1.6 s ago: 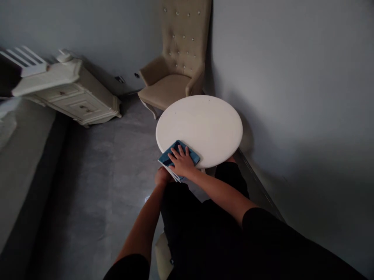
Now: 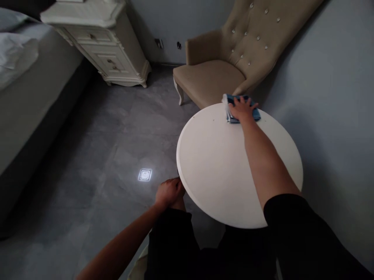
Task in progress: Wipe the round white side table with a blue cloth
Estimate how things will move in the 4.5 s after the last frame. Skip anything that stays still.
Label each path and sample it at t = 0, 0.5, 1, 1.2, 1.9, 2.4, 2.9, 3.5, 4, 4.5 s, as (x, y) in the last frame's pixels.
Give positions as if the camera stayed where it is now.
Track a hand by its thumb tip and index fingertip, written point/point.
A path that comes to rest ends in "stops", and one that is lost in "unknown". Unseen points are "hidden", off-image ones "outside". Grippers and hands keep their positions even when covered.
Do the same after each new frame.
blue patterned folded cloth: (240, 109) (185, 154) (258, 224) (284, 206) (280, 130) (201, 119) (199, 197) (283, 220) (285, 216) (299, 180)
left hand: (180, 182)/(180, 186) (173, 186)/(174, 189) (174, 188)/(175, 189) (179, 186)/(179, 188) (181, 183)/(180, 187) (176, 182)/(176, 186) (176, 190)/(176, 188) (185, 206)/(186, 198) (193, 211)/(191, 196) (191, 203)/(188, 191)
right hand: (229, 103)/(235, 99) (170, 162)/(170, 152) (243, 225)/(244, 203) (278, 203)/(284, 190) (272, 121)/(281, 118) (188, 117)/(192, 112) (187, 210)/(183, 191) (272, 217)/(280, 201) (275, 213)/(285, 199) (292, 172)/(300, 165)

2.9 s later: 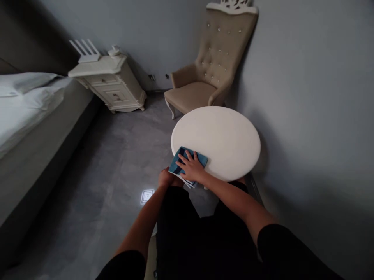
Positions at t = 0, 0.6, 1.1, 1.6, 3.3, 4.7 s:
blue patterned folded cloth: (188, 165) (245, 168) (247, 167) (254, 143) (71, 107) outside
left hand: (174, 170)/(174, 171) (181, 177)/(182, 175) (188, 182)/(186, 174) (186, 178)/(183, 172) unknown
right hand: (181, 174)/(176, 162) (236, 166)/(242, 157) (239, 164)/(246, 156) (247, 138)/(254, 134) (80, 77)/(89, 105) (8, 17)/(28, 31)

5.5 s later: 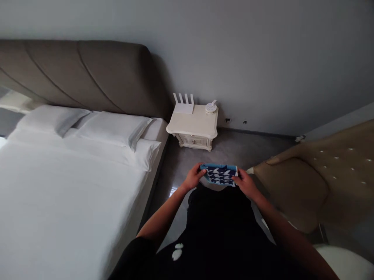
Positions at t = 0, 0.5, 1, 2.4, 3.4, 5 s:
blue patterned folded cloth: (219, 174) (220, 133) (209, 121) (218, 107) (212, 115) (200, 121)
round white power strip: (211, 107) (211, 107) (211, 107) (210, 99) (209, 99) (209, 104)
left hand: (208, 170)/(206, 167) (194, 142)/(191, 142) unknown
right hand: (231, 176)/(231, 170) (223, 133)/(224, 132) (206, 127)/(205, 125) (208, 108)/(212, 105) (202, 119)/(203, 116) (197, 122)/(196, 122)

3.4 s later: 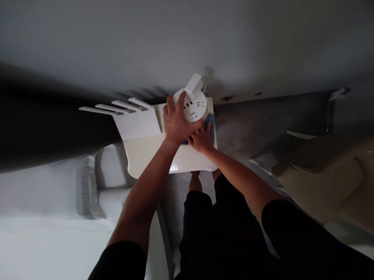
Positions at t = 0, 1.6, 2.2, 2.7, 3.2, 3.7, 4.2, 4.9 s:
blue patterned folded cloth: (206, 128) (187, 154) (192, 162) (187, 146) (177, 165) (163, 127) (145, 133) (121, 142)
round white power strip: (193, 105) (195, 115) (201, 114) (198, 115) stops
white router with four antennas: (137, 124) (137, 124) (137, 124) (137, 124) (142, 125) (124, 124) (116, 120) (107, 121)
left hand: (202, 120)/(184, 93) (202, 127)/(185, 105) (208, 126)/(195, 108) (135, 138)/(123, 136) (121, 136)/(119, 138) (83, 131)/(94, 134) (73, 131)/(83, 127) (68, 131)/(77, 127)
right hand: (189, 147)/(188, 136) (182, 164)/(180, 159) (190, 176)/(185, 173) (179, 158)/(178, 147) (170, 175)/(168, 166) (156, 135)/(156, 124) (109, 129)/(120, 122) (117, 136)/(117, 125)

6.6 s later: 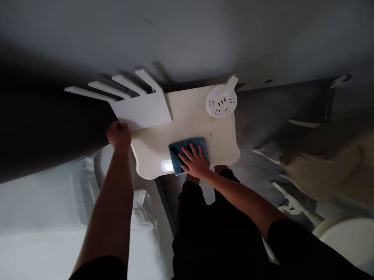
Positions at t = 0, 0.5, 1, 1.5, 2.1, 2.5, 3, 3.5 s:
blue patterned folded cloth: (189, 156) (184, 153) (185, 153) (191, 155) (199, 148) (167, 150) (177, 142) (142, 176)
left hand: (127, 123)/(122, 124) (208, 135)/(210, 130) (210, 133)/(211, 135) (190, 92)/(187, 96) (153, 149)/(151, 147) (144, 175)/(138, 172) (145, 175)/(141, 171) (155, 192)/(155, 189)
right hand: (181, 166)/(178, 155) (184, 166)/(178, 158) (184, 166)/(177, 157) (182, 166)/(178, 156) (189, 159)/(187, 147) (158, 160)/(156, 147) (174, 149)/(172, 138) (143, 188)/(133, 182)

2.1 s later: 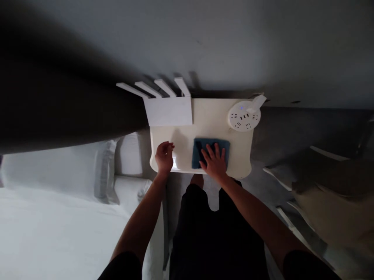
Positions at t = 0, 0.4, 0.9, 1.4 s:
blue patterned folded cloth: (211, 154) (181, 149) (192, 144) (154, 167)
left hand: (170, 145)/(168, 143) (155, 167)/(151, 163) (156, 167)/(153, 162) (160, 185)/(160, 182)
right hand: (200, 162)/(200, 150) (172, 157)/(172, 144) (187, 150)/(188, 139) (152, 179)/(145, 170)

